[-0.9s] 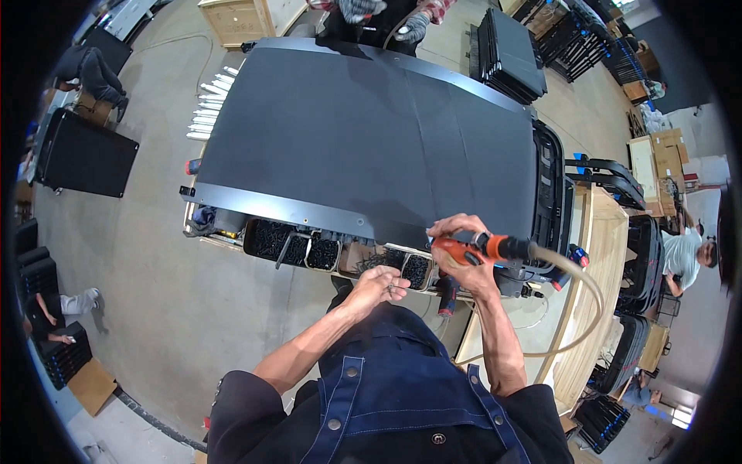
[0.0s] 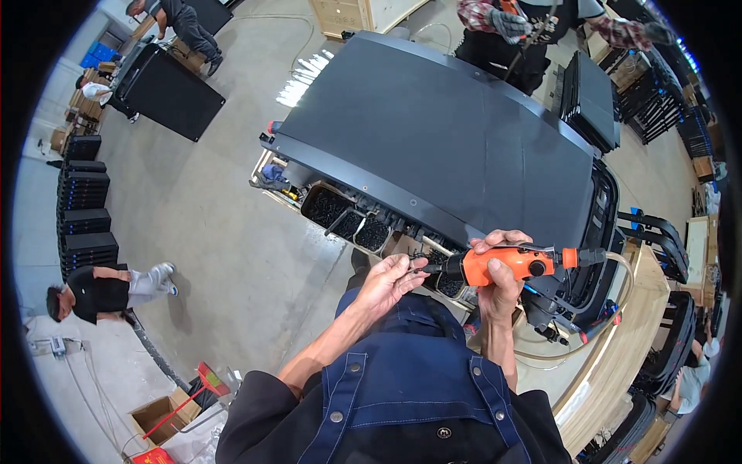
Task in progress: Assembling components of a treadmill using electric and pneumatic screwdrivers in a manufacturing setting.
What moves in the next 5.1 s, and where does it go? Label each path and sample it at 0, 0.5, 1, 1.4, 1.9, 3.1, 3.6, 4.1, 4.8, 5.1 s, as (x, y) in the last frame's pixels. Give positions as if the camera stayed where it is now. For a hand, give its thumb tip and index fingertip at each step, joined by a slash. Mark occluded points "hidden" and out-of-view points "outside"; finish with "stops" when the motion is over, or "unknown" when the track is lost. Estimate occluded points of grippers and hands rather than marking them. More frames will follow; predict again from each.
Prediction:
orange pneumatic screwdriver: (501, 266) (477, 250) (428, 214) (378, 183) (379, 171) (365, 166) (278, 125) (274, 123) (331, 163) (449, 343)
left hand: (402, 257)/(411, 260) (386, 228)/(398, 233) (376, 194)/(387, 203) (371, 205)/(381, 205) (349, 218)/(361, 215) (321, 165)/(333, 174) (290, 149)/(292, 158) (289, 178)/(297, 188) (302, 216)/(313, 210) (378, 245)/(382, 249)
right hand: (492, 263)/(509, 233) (463, 237)/(490, 215) (393, 193)/(432, 176) (347, 174)/(353, 149) (347, 169)/(354, 143) (329, 154)/(360, 132) (253, 130)/(259, 104) (251, 133)/(247, 112) (300, 157)/(329, 132) (452, 327)/(470, 335)

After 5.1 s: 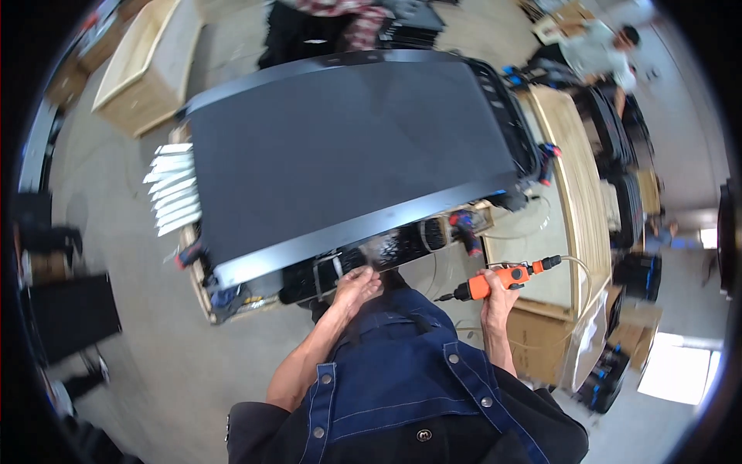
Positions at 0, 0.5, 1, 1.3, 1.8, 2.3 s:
orange pneumatic screwdriver: (496, 281) (521, 217) (494, 212) (531, 202) hidden hidden
left hand: (367, 269)/(370, 268) (350, 271)/(352, 269) (387, 275)/(387, 277) (474, 247)/(467, 247) (561, 136)/(558, 136) (549, 130)/(547, 129)
right hand: (489, 270)/(501, 263) (512, 214)/(515, 212) (490, 214)/(495, 214) (537, 225)/(530, 219) (534, 166)/(528, 167) (490, 126)/(488, 130)

